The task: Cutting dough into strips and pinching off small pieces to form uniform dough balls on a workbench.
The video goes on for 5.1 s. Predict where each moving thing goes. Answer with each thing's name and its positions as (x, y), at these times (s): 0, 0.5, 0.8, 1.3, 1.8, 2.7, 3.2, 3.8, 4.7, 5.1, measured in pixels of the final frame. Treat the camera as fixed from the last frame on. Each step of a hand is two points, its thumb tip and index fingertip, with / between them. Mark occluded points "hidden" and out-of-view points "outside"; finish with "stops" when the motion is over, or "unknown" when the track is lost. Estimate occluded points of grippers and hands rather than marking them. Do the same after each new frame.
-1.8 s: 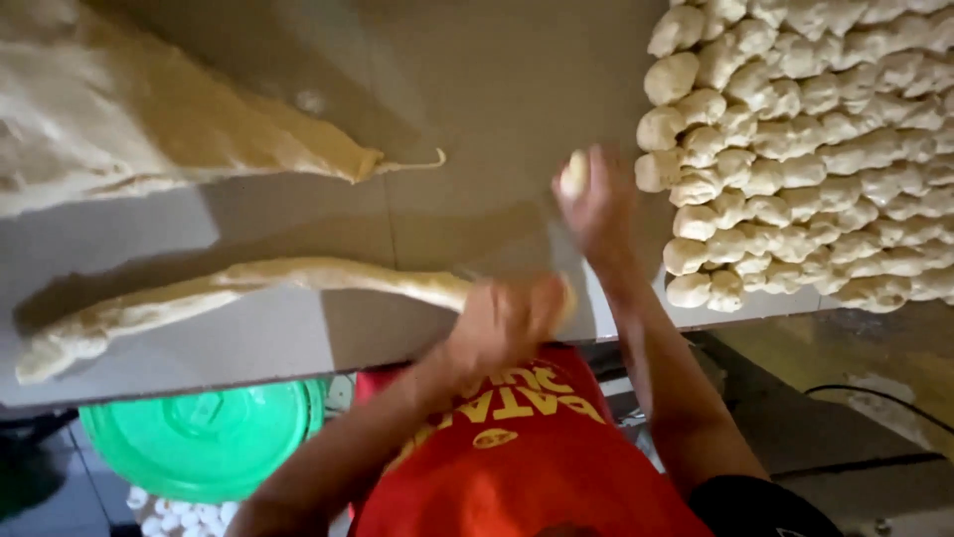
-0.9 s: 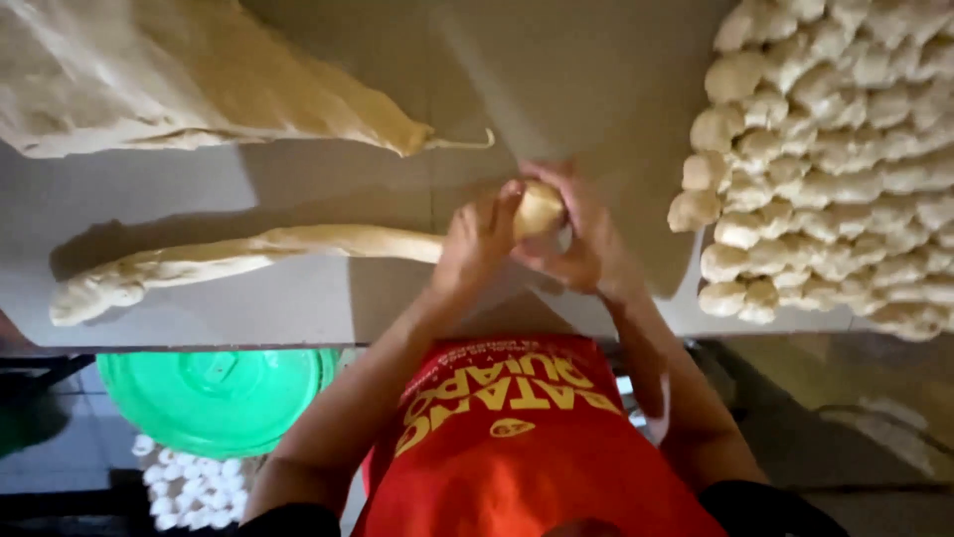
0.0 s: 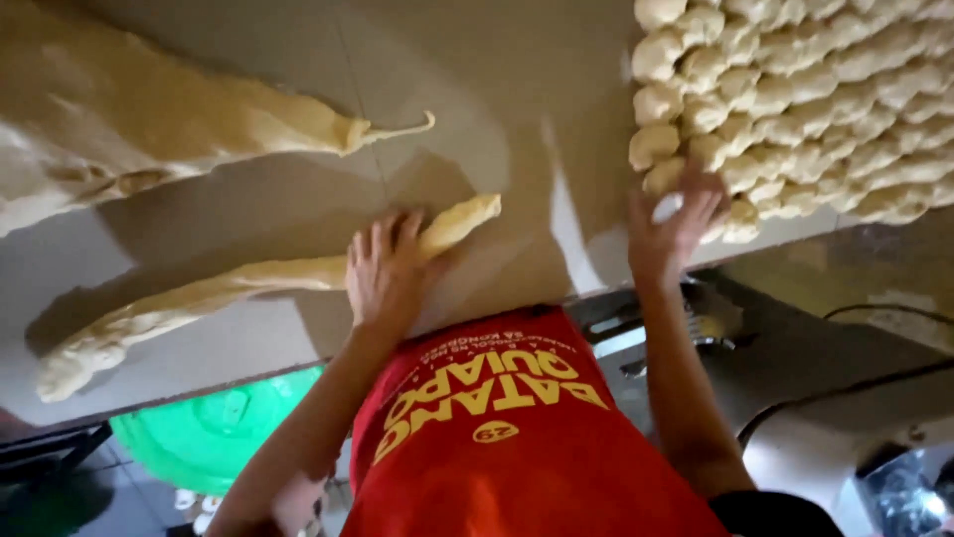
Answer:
long dough rope: (268, 277) (257, 275) (252, 287) (256, 289) (271, 279) (246, 306) (403, 277) (403, 277) (368, 343) (417, 215)
small dough ball: hidden (450, 239) (470, 235) (578, 227) (670, 209) (670, 209) (670, 209) (670, 209) hidden hidden
small dough ball: hidden hidden hidden hidden hidden hidden (758, 291) (710, 213) (679, 223) hidden
left hand: (450, 263)/(421, 212) (428, 259)/(418, 231) (435, 276)/(435, 255) (427, 278)/(409, 209) (378, 227)/(379, 228) (401, 290)/(446, 276) (704, 251)/(697, 154) (419, 263)/(370, 207) (214, 432)/(258, 417) (454, 246)/(424, 189)
right hand: (628, 204)/(671, 179) (404, 295)/(416, 219) (424, 238)/(439, 226) (576, 237)/(600, 228) (429, 215)/(425, 180) (468, 217)/(507, 172) (706, 289)/(732, 303) (655, 248)/(675, 215) (552, 211)/(537, 189) (601, 149)/(595, 113)

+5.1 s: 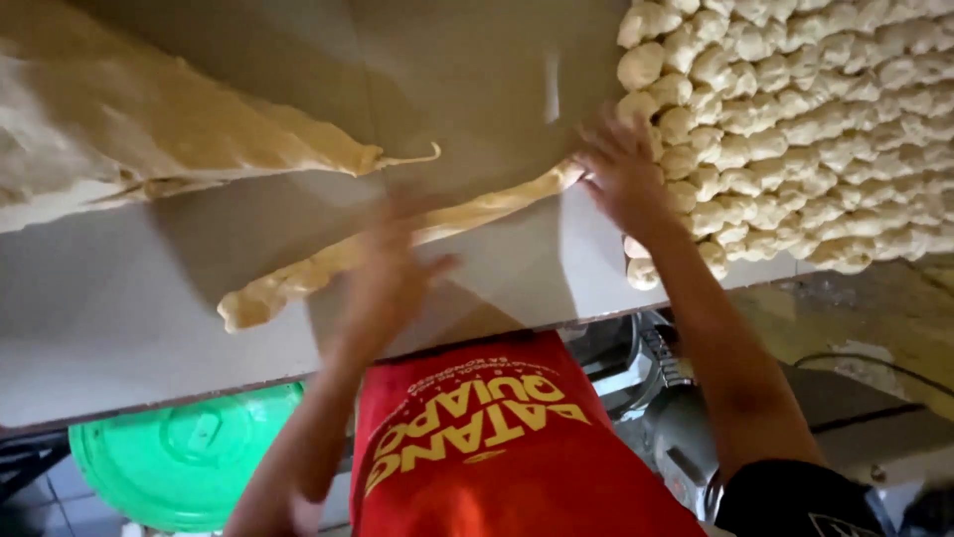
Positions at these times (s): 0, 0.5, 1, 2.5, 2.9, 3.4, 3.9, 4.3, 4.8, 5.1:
long dough rope: (410, 234) (432, 250) (398, 234) (440, 226) (431, 219) (433, 234) (431, 226) (427, 241) (442, 233) (449, 220)
small dough ball: hidden (639, 179) (582, 106) (644, 72) stops
small dough ball: hidden hidden hidden (605, 153) (557, 75) outside outside stops
small dough ball: hidden hidden hidden hidden hidden hidden hidden (544, 164) (564, 106) (613, 36)
left hand: (443, 260)/(420, 206) (609, 146)/(608, 201) (567, 156)/(578, 182) (548, 113)/(580, 165) (556, 171)/(543, 111) (502, 208)/(486, 180) (467, 152)/(501, 205) (503, 179)/(496, 170) (516, 230)/(505, 165) (491, 213)/(476, 199)
right hand: (580, 186)/(575, 153) (604, 202)/(617, 144) (550, 93)/(558, 83) (556, 148)/(569, 130) (534, 104)/(551, 13) (565, 2)/outside (519, 220)/(493, 129) (503, 171)/(515, 146) (572, 115)/(555, 82) (549, 178)/(533, 103)

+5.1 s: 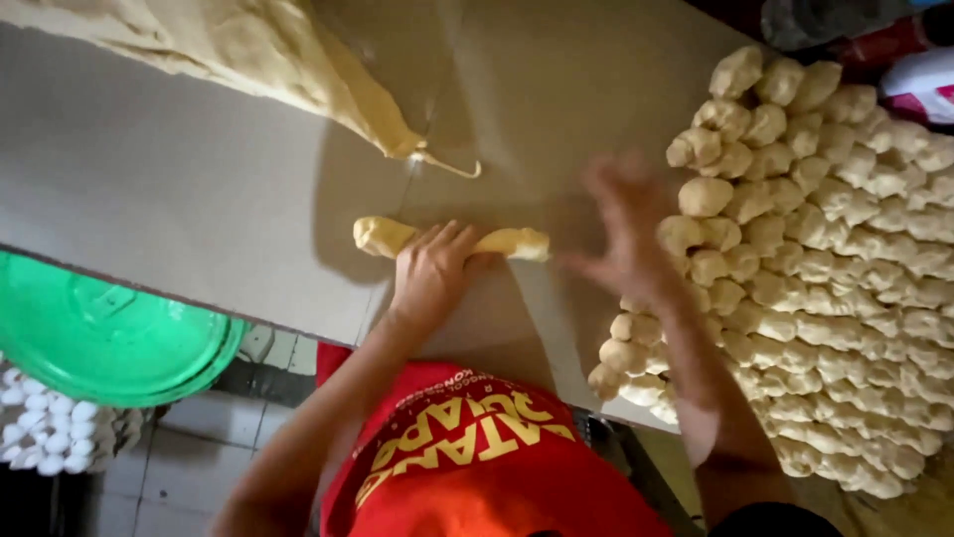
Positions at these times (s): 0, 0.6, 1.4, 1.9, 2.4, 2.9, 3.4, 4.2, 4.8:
long dough rope: (450, 242) (488, 285) (541, 255) (541, 255) (488, 244) (522, 317) (543, 363) (490, 321) hidden
small dough ball: hidden (549, 264) (641, 223) (722, 157) (678, 245) stops
small dough ball: hidden hidden hidden hidden hidden (558, 295) (609, 191) (650, 221) (650, 221)
small dough ball: hidden hidden hidden hidden hidden hidden hidden (509, 308) (549, 223)
left hand: (494, 258)/(487, 236) (516, 227)/(527, 284) (588, 159)/(631, 119) (730, 152)/(777, 37) (483, 267)/(470, 219) (543, 273)/(545, 319) (530, 339)/(521, 327) (495, 288)/(515, 328) (493, 327)/(487, 331)
right hand: (566, 253)/(588, 179) (510, 274)/(536, 246) (637, 236)/(656, 209) (710, 195)/(714, 154) (504, 238)/(492, 211) (512, 334)/(535, 259) (575, 209)/(612, 176) (473, 369)/(507, 260) (536, 221)/(585, 175)

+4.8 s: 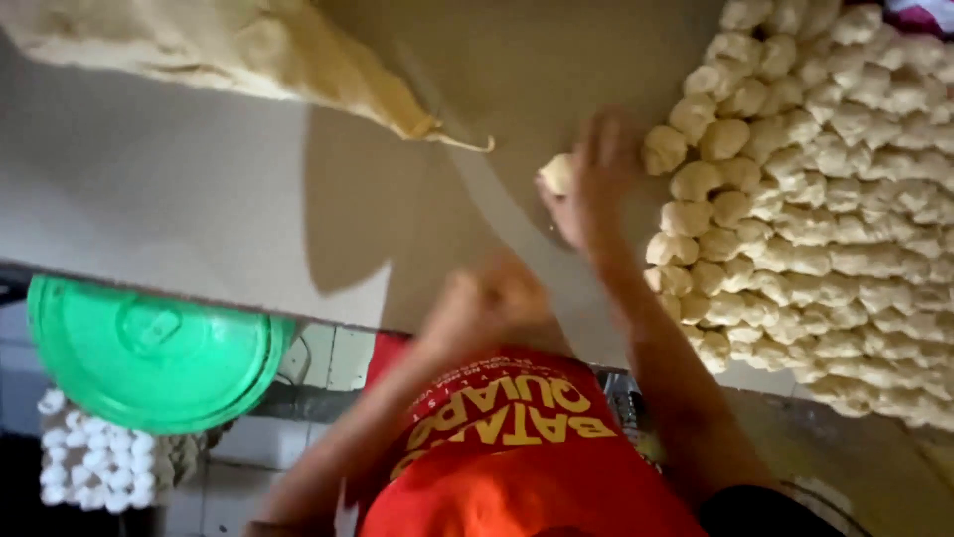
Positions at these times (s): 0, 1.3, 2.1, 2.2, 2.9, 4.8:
long dough rope: hidden hidden (128, 62) (113, 75) (155, 115) (114, 121)
long knife: hidden hidden (239, 52) (352, 96) (388, 97) hidden
left hand: (519, 275)/(514, 282) (175, 127)/(97, 99) (97, 88)/(37, 60) (207, 75)/(143, 56) (226, 187)/(166, 162) (23, 173)/(11, 134)

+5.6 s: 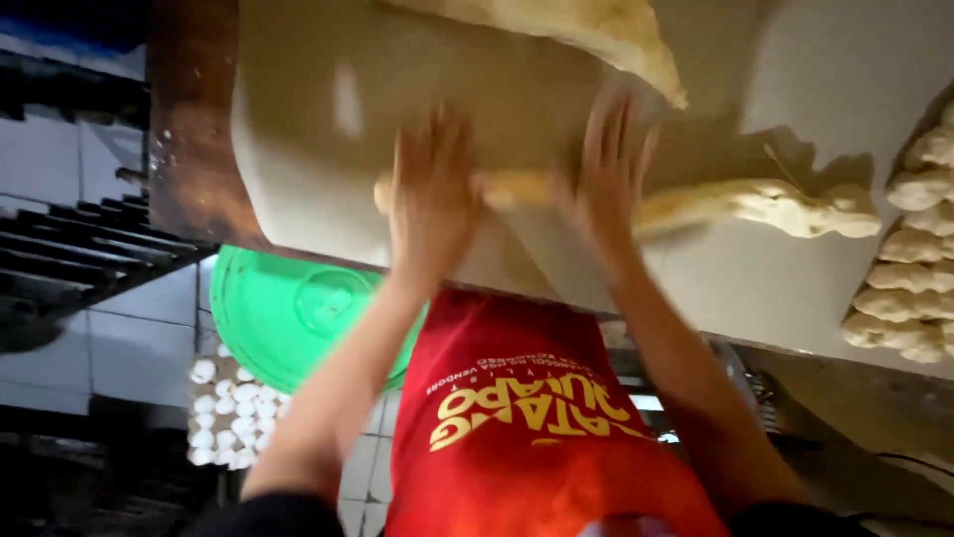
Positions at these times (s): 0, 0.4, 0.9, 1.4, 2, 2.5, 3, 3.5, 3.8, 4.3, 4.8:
long dough rope: (641, 209) (576, 121) (575, 206) (598, 190) (670, 182) (617, 256) (622, 154) (602, 163) (660, 168) (673, 152) (616, 147)
small dough ball: hidden hidden hidden hidden hidden hidden hidden hidden hidden (856, 242) (876, 161)
left hand: (485, 168)/(464, 113) (358, 59)/(326, 34) (402, 226)/(383, 178) (399, 186)/(381, 147) (644, 215)/(676, 177) (620, 265)/(619, 240) (529, 132)/(495, 70) (768, 244)/(802, 202) (852, 238)/(813, 241) (890, 211)/(850, 238) (789, 240)/(802, 222)
right hand: (568, 152)/(616, 103) (652, 47)/outside (404, 281)/(392, 221) (637, 298)/(628, 278) (865, 269)/(864, 256) (655, 289)/(700, 239) (718, 305)/(770, 277) (890, 237)/(923, 210) (934, 248)/outside (887, 237)/(911, 217) (897, 167)/(935, 153)

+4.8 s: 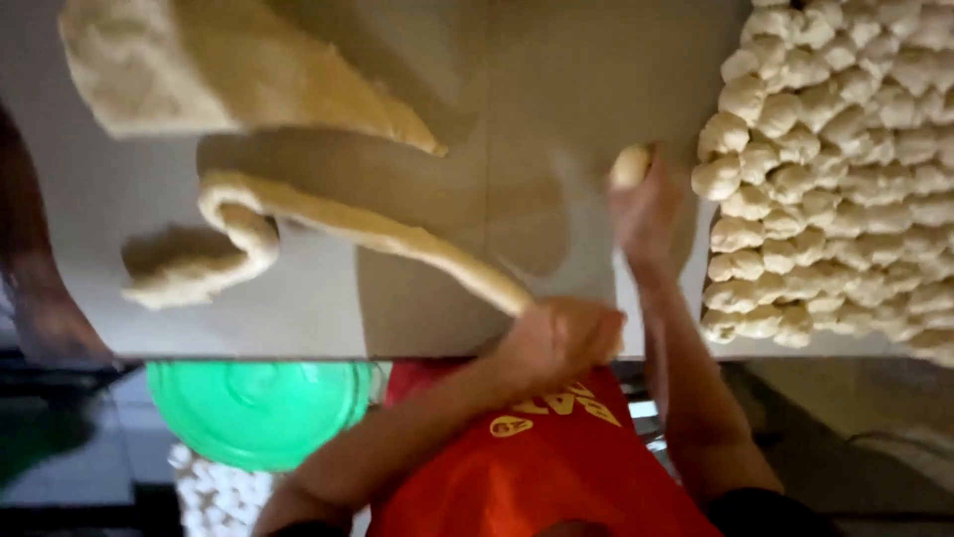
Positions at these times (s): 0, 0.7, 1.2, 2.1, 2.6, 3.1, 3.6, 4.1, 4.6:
long dough rope: (335, 218) (319, 199) (345, 220) (354, 222) (316, 218) (332, 220) (336, 218) (301, 232) (289, 243)
small dough ball: (630, 166) (701, 213) stops
small dough ball: hidden hidden (631, 275) (683, 258) (694, 249) stops
small dough ball: hidden hidden hidden hidden (537, 221) (615, 148) (691, 296) (681, 300) (681, 300)
left hand: (551, 263)/(554, 245) (483, 254)/(479, 220) (597, 240)/(593, 258) (538, 252)/(530, 184) (519, 239)/(520, 212) (560, 268)/(550, 230) (514, 253)/(513, 223) (516, 279)/(513, 232) (510, 292)/(517, 258)
right hand: (617, 176)/(643, 157) (552, 236)/(573, 200) (577, 307)/(611, 238) (646, 257)/(685, 243) (524, 252)/(540, 186) (580, 162)/(620, 126) (665, 284)/(704, 290) (472, 309)/(509, 248) (478, 282)/(500, 269)

